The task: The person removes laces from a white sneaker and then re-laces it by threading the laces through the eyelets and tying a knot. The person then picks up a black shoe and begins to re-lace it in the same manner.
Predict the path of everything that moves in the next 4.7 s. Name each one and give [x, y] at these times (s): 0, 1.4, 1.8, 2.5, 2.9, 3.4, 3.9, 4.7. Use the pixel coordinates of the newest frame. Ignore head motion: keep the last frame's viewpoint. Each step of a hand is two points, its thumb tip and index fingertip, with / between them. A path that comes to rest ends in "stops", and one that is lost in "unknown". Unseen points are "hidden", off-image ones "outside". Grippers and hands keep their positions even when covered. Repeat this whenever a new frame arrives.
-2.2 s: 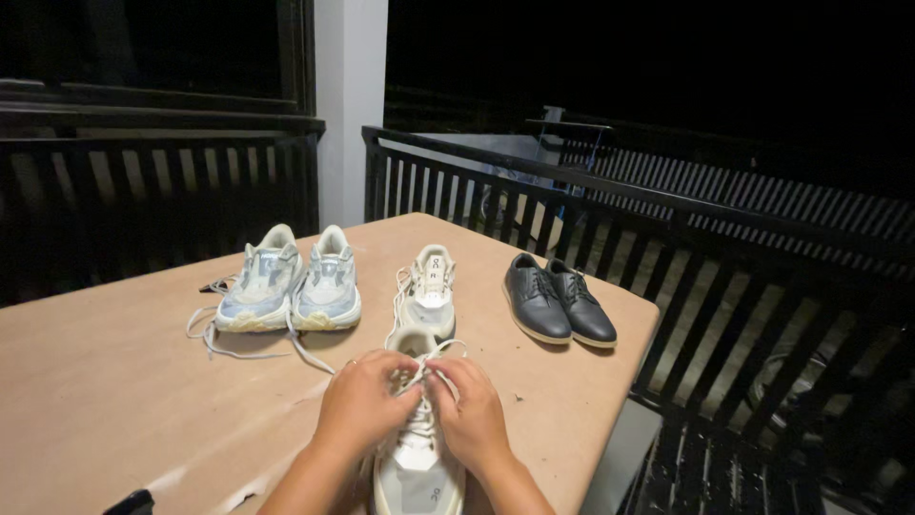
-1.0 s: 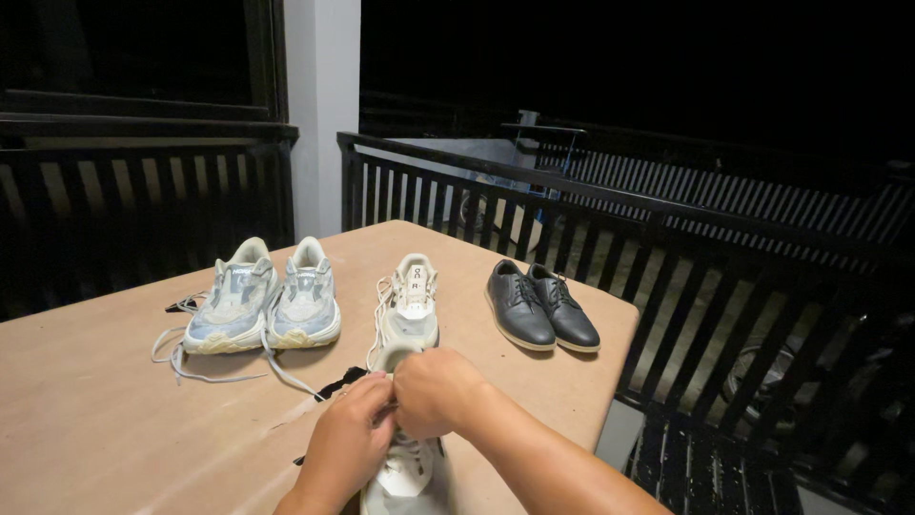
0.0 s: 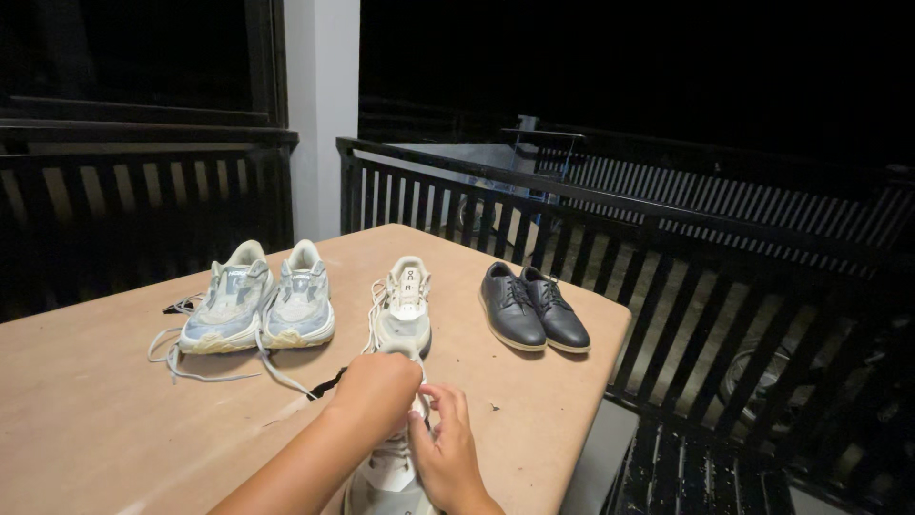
white sneaker: [395, 455] [386, 445] [389, 442] [392, 441] [396, 443] [398, 444] [397, 438] [394, 420]
white shoelace: [407, 429] [389, 414] [399, 400] [399, 406] [405, 413] [404, 397] [401, 379] [397, 384]
left hand: [399, 414]/[399, 394] [383, 393]/[386, 384] [389, 405]/[390, 384] [393, 404]/[398, 393] [403, 405]/[394, 398] [398, 390]/[391, 384] [398, 377]/[394, 372] [383, 353]/[402, 362]
right hand: [414, 418]/[422, 387] [403, 405]/[399, 388] [413, 400]/[412, 385] [408, 397]/[414, 394] [413, 401]/[416, 394] [415, 391]/[416, 388] [409, 372]/[409, 372] [426, 365]/[414, 362]

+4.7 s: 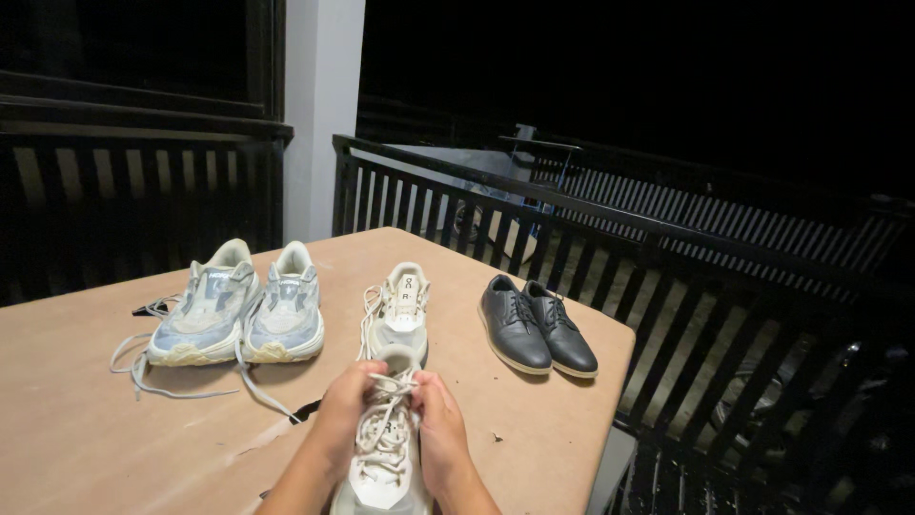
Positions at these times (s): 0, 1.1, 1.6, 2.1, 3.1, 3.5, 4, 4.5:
white shoelace: [389, 408] [401, 412] [387, 408] [391, 400] [384, 427] [381, 438] [380, 431] [378, 431]
left hand: [374, 371]/[395, 383] [379, 410]/[392, 394] [389, 398]/[378, 387] [368, 377]/[370, 385] [280, 366]/[246, 326] [375, 410]/[382, 394] [360, 386]/[358, 383] [369, 391]/[370, 387]
right hand: [422, 388]/[409, 383] [461, 413]/[482, 418] [399, 403]/[400, 388] [456, 384]/[450, 398] [462, 410]/[476, 407] [386, 423]/[395, 384] [392, 424]/[399, 383] [392, 425]/[404, 380]

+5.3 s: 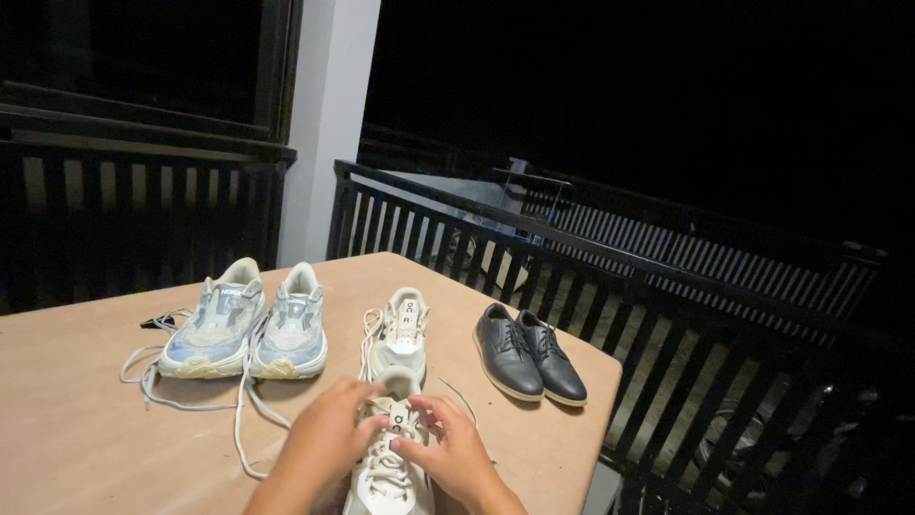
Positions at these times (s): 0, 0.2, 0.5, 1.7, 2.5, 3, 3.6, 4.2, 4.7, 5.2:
white sneaker: [389, 462] [387, 462] [388, 461] [389, 468] [388, 484] [389, 485] [383, 488] [389, 472] stops
white shoelace: [385, 448] [383, 449] [373, 431] [385, 453] [364, 448] [387, 458] [388, 459] [397, 447] [410, 435] [412, 433]
left hand: [378, 416]/[379, 391] [382, 416]/[382, 412] [338, 407]/[353, 387] [381, 411]/[384, 397] [197, 386]/[181, 382] [379, 420]/[391, 403] [390, 432]/[397, 412] stops
right hand: [396, 445]/[407, 404] [393, 446]/[408, 405] [394, 446]/[407, 406] [395, 446]/[408, 403] [395, 447]/[408, 404] [403, 443]/[413, 405] [400, 433]/[401, 432] [427, 424]/[425, 412] [448, 415]/[438, 414] [481, 408]/[475, 404]

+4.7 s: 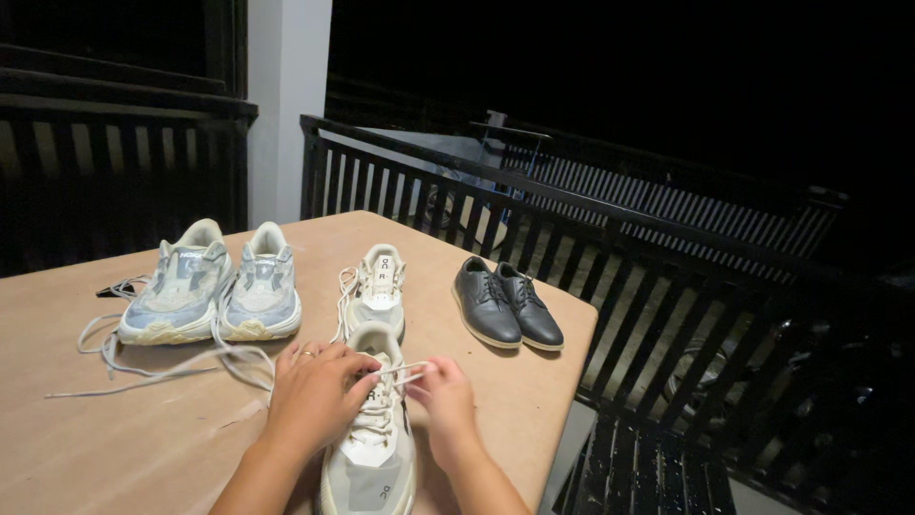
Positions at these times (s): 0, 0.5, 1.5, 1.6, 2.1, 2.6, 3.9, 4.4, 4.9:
white shoelace: [389, 386] [392, 386] [395, 384] [401, 379] [377, 405] [399, 399] [371, 419] [370, 416] [376, 421]
left hand: [375, 380]/[377, 364] [375, 381]/[377, 368] [378, 383]/[378, 369] [376, 382]/[376, 369] [371, 382]/[375, 367] [376, 380]/[375, 368] [359, 401]/[364, 393] [346, 388]/[339, 383] [360, 403]/[362, 393]
right hand: [426, 365]/[416, 366] [459, 358]/[455, 355] [451, 354]/[448, 355] [503, 349]/[498, 351] [383, 384]/[382, 371] [487, 349]/[490, 345] [386, 433]/[382, 369] [389, 405]/[407, 386] [389, 385]/[394, 384]

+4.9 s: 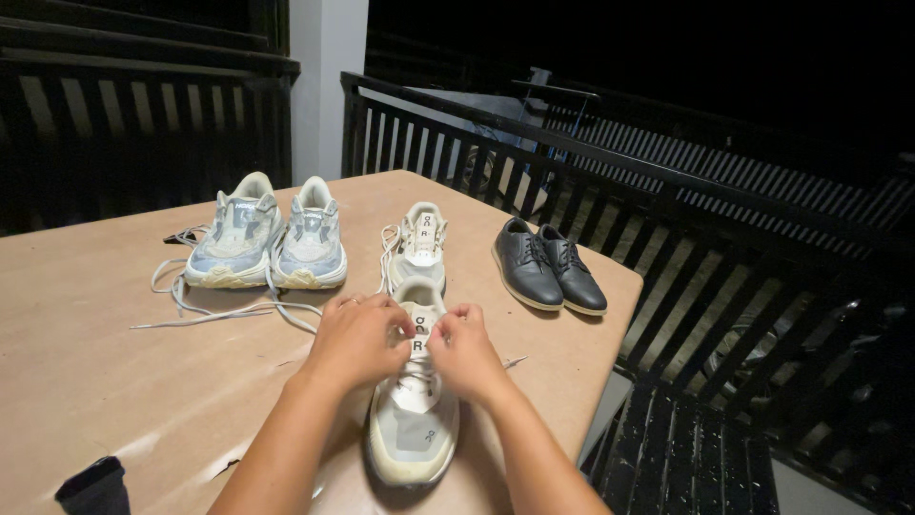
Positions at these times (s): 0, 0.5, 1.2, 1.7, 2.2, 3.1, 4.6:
white sneaker: [415, 383] [424, 386] [428, 387] [398, 376] [396, 378] stops
white shoelace: [417, 366] [430, 357] [435, 362] [404, 348] [406, 347] [369, 351] [371, 355]
left hand: [403, 347]/[405, 339] [421, 350]/[429, 330] [426, 340]/[420, 338] [384, 341]/[370, 351] [371, 299]/[382, 320] [192, 283]/[220, 292] [340, 325]/[346, 336]
right hand: [430, 334]/[435, 333] [452, 339]/[429, 311] [451, 338]/[435, 308] [439, 330]/[435, 315] [444, 334]/[435, 321] [448, 337]/[435, 323] [410, 353]/[412, 342]

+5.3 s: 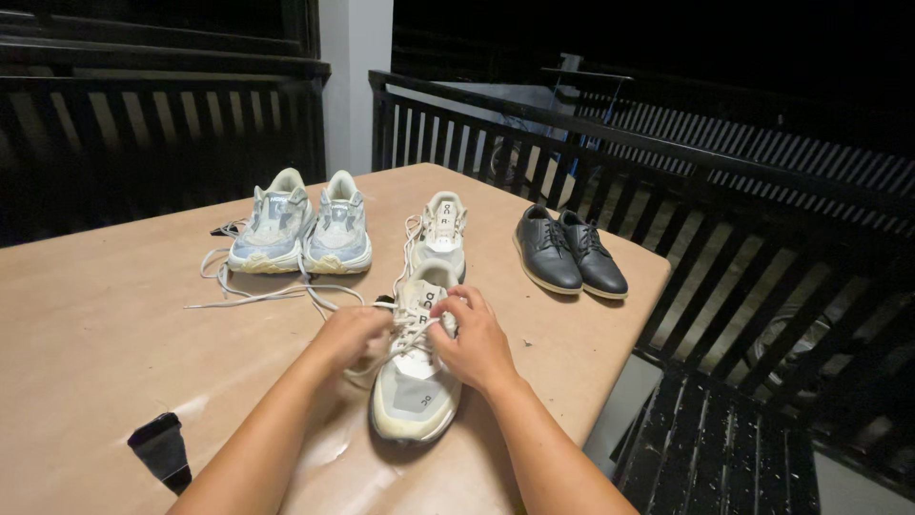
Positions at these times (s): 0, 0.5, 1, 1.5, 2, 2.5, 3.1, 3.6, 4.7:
white sneaker: [417, 356] [418, 357] [417, 357] [419, 357] [420, 354] [433, 359] [430, 356] [436, 357] [438, 355]
white shoelace: [400, 333] [362, 312] [348, 317] [381, 316] [308, 353] [333, 351] [425, 339] [430, 336] [436, 335]
left hand: [384, 319]/[381, 334] [243, 274]/[242, 286] [98, 256]/[116, 244] [353, 355]/[329, 354] [416, 331]/[428, 279] [435, 340]/[434, 290] [407, 317]/[404, 307] [412, 319]/[411, 311] [418, 317]/[411, 309]
right hand: [434, 325]/[436, 314] [432, 330]/[436, 318] [429, 326]/[433, 317] [428, 327]/[433, 316] [440, 301]/[433, 315] [442, 314]/[439, 319] [451, 309]/[446, 320] [438, 322]/[435, 307] [454, 317]/[457, 312]

